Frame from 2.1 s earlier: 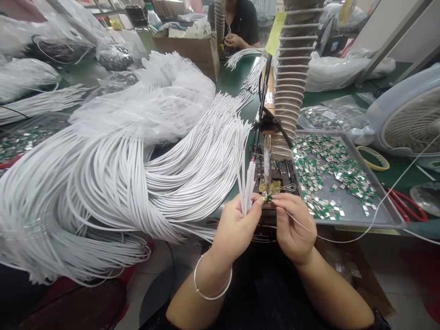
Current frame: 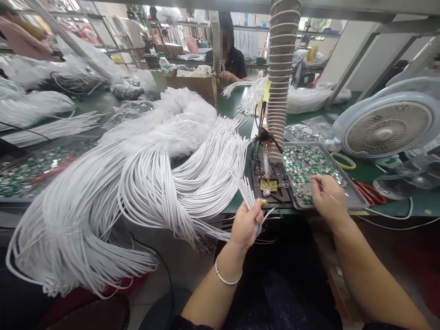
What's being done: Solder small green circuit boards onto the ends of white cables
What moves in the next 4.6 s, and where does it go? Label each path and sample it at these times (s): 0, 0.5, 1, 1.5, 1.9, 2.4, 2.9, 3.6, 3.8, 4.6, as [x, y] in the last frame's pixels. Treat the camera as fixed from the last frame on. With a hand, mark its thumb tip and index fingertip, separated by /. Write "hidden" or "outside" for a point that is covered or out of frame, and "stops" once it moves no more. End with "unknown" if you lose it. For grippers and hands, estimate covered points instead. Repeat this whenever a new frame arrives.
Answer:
bunch of white cables: [248, 195] [251, 194] [254, 192] [255, 192] [253, 190] [254, 186] [255, 185] [255, 184] [255, 184] [254, 188]
solder wire: [368, 218] [325, 221] [323, 213] [321, 214] [333, 234] [322, 215] stops
small green circuit board: hidden [270, 198] [272, 196] [272, 196] [268, 194] [269, 189] [270, 187] [271, 185] [270, 185] [268, 192]
left hand: [263, 201]/[260, 202] [266, 199]/[263, 200] [270, 198]/[267, 203] [269, 200]/[269, 199] [266, 197]/[265, 201] [265, 193]/[266, 195] [266, 192]/[267, 191] [266, 191]/[267, 190] [266, 191]/[267, 189] [268, 196]/[267, 199]
right hand: [314, 181]/[309, 181] [277, 198]/[272, 198] [278, 196]/[275, 199] [277, 197]/[274, 199] [285, 204]/[279, 189] [281, 199]/[275, 194] [279, 198]/[273, 190] [279, 196]/[272, 189] [279, 197]/[273, 189] [277, 196]/[269, 190]

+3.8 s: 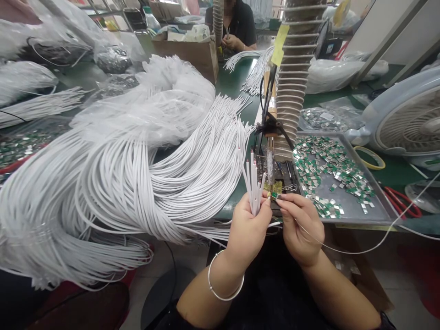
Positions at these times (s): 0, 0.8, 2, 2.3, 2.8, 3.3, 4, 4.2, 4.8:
bunch of white cables: [254, 190] [253, 195] [257, 185] [257, 186] [256, 187] [263, 204] [247, 207] [246, 206] [251, 208]
solder wire: [344, 252] [340, 247] [340, 242] [340, 243] [340, 243] [339, 245] [387, 240] [385, 228] [384, 244]
small green circuit board: hidden hidden hidden hidden hidden hidden [288, 234] [289, 233] [292, 243]
small green circuit board: [274, 194] [270, 201] [272, 193] [272, 193] [270, 193] [276, 205] [285, 222] [286, 222] [291, 227]
left hand: [268, 201]/[269, 198] [270, 207]/[268, 211] [268, 200]/[269, 203] [269, 200]/[269, 203] [267, 201]/[269, 202] [275, 215]/[280, 222] [269, 218]/[265, 214] stops
right hand: [284, 210]/[277, 202] [281, 207]/[272, 200] [282, 206]/[276, 202] [282, 206]/[275, 201] [280, 206]/[274, 201] [282, 215]/[273, 209] [319, 196]/[312, 193] [315, 195]/[311, 193] [318, 189]/[312, 188]

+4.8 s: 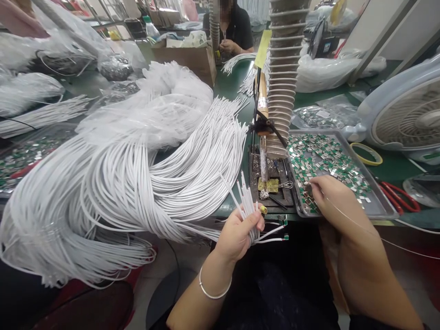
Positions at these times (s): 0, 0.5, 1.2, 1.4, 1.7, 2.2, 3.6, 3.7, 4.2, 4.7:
bunch of white cables: [246, 204] [246, 203] [247, 202] [248, 202] [246, 200] [245, 196] [244, 189] [244, 189] [245, 191] [248, 197]
solder wire: [378, 237] [352, 258] [332, 249] [333, 249] [334, 261] [332, 257] [331, 247] [331, 247] [332, 246] [333, 254]
small green circuit board: [286, 237] [283, 238] [280, 247] [280, 249] [278, 250] [276, 250] [276, 239] [276, 239] [275, 242] [272, 245]
small green circuit board: [285, 222] [281, 227] [278, 235] [278, 236] [276, 238] [271, 230] [272, 223] [272, 223] [271, 224] hidden
small green circuit board: [307, 184] [294, 192] [269, 205] [269, 205] [267, 203] [266, 200] [268, 191] [268, 191] [267, 194] [268, 205]
left hand: [264, 211]/[261, 207] [264, 206]/[262, 208] [265, 206]/[267, 206] [265, 207]/[266, 206] [264, 205]/[264, 206] [264, 200]/[262, 200] [267, 193]/[262, 193] [268, 193]/[263, 193] [266, 196]/[263, 196] [268, 206]/[265, 210]
right hand: [314, 186]/[308, 185] [290, 203]/[286, 205] [275, 208]/[272, 207] [275, 208]/[272, 208] [281, 213]/[272, 200] [279, 219]/[271, 211] [278, 207]/[270, 199] [278, 206]/[269, 199] [278, 208]/[270, 201] [277, 207]/[271, 206]

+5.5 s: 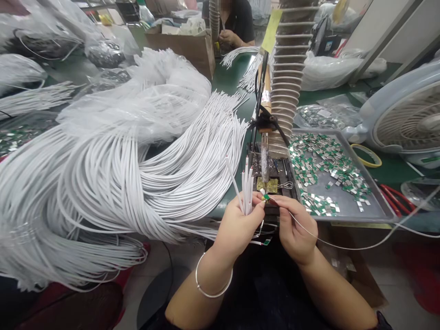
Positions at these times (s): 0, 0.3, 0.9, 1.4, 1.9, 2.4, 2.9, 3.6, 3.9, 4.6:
bunch of white cables: [246, 192] [245, 187] [244, 187] [247, 195] [230, 210] [242, 203] [237, 200] [243, 201] [252, 205] [246, 204]
solder wire: [337, 247] [337, 245] [337, 247] [337, 247] [351, 267] [383, 232] [369, 257] [335, 277] [338, 259] [339, 246]
small green circuit board: [265, 196] [265, 192] [264, 191] [265, 198] [273, 237] hidden hidden hidden hidden hidden
small green circuit board: hidden hidden hidden hidden hidden hidden [301, 203] [279, 219] [270, 226] [271, 208]
left hand: [264, 201]/[262, 207] [262, 198]/[261, 202] [262, 197]/[261, 201] [264, 204]/[263, 210] [249, 207]/[256, 211] [261, 216]/[258, 215] [253, 205]/[253, 211] [257, 211]/[264, 208] [264, 217]/[271, 221] [263, 208]/[264, 211]
right hand: [281, 210]/[273, 203] [279, 208]/[271, 203] [277, 207]/[270, 201] [279, 211]/[270, 206] [293, 221]/[284, 212] [314, 182]/[312, 183] [307, 201]/[303, 206] [266, 224]/[264, 230] [273, 218]/[271, 223] [278, 207]/[276, 207]

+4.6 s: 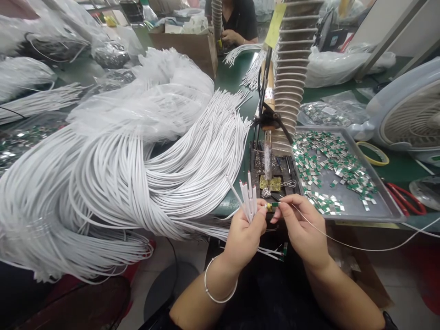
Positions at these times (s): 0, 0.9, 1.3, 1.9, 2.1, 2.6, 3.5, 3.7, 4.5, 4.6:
bunch of white cables: [249, 202] [249, 201] [247, 199] [247, 193] [248, 191] [248, 188] [247, 189] [247, 191] [243, 191] [242, 190]
solder wire: [344, 244] [339, 259] [339, 265] [338, 254] [338, 250] [339, 248] [338, 250] [339, 251] [338, 235] [338, 236]
small green circuit board: [274, 205] [273, 202] [272, 202] [271, 196] [271, 193] [272, 190] [271, 191] stops
left hand: [266, 206]/[267, 208] [272, 207]/[268, 217] [268, 206]/[265, 214] [268, 200]/[266, 200] [269, 197]/[266, 197] [267, 194]/[267, 193] [266, 194]/[266, 192] [267, 196]/[265, 196] [263, 197]/[262, 202] [263, 195]/[263, 200]
right hand: [281, 205]/[279, 205] [280, 208]/[277, 206] [283, 211]/[276, 202] [283, 214]/[275, 206] [282, 211]/[274, 204] [280, 206]/[273, 197] [280, 208]/[273, 199] [280, 211]/[272, 202] [276, 202]/[270, 198] [276, 201]/[271, 197]

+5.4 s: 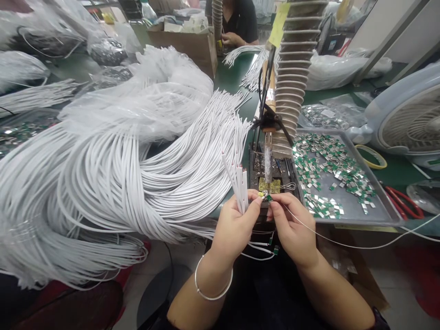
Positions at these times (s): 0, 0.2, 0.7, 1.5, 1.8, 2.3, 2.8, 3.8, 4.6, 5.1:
bunch of white cables: [240, 191] [240, 192] [248, 197] [250, 188] [249, 186] [247, 187] [249, 194] [251, 189] stops
solder wire: [338, 244] [339, 245] [338, 256] [339, 237] stops
left hand: [261, 198]/[261, 202] [261, 199]/[261, 204] [266, 209]/[266, 213] [264, 201]/[263, 206] [265, 198]/[263, 202] [263, 198]/[262, 202] [265, 205]/[265, 209] [264, 198]/[265, 203] stops
right hand: [274, 205]/[268, 200] [273, 206]/[268, 204] [280, 207]/[269, 199] [284, 209]/[276, 204] [282, 207]/[275, 201] [281, 207]/[273, 201] [283, 211]/[274, 205] [282, 208]/[273, 201] stops

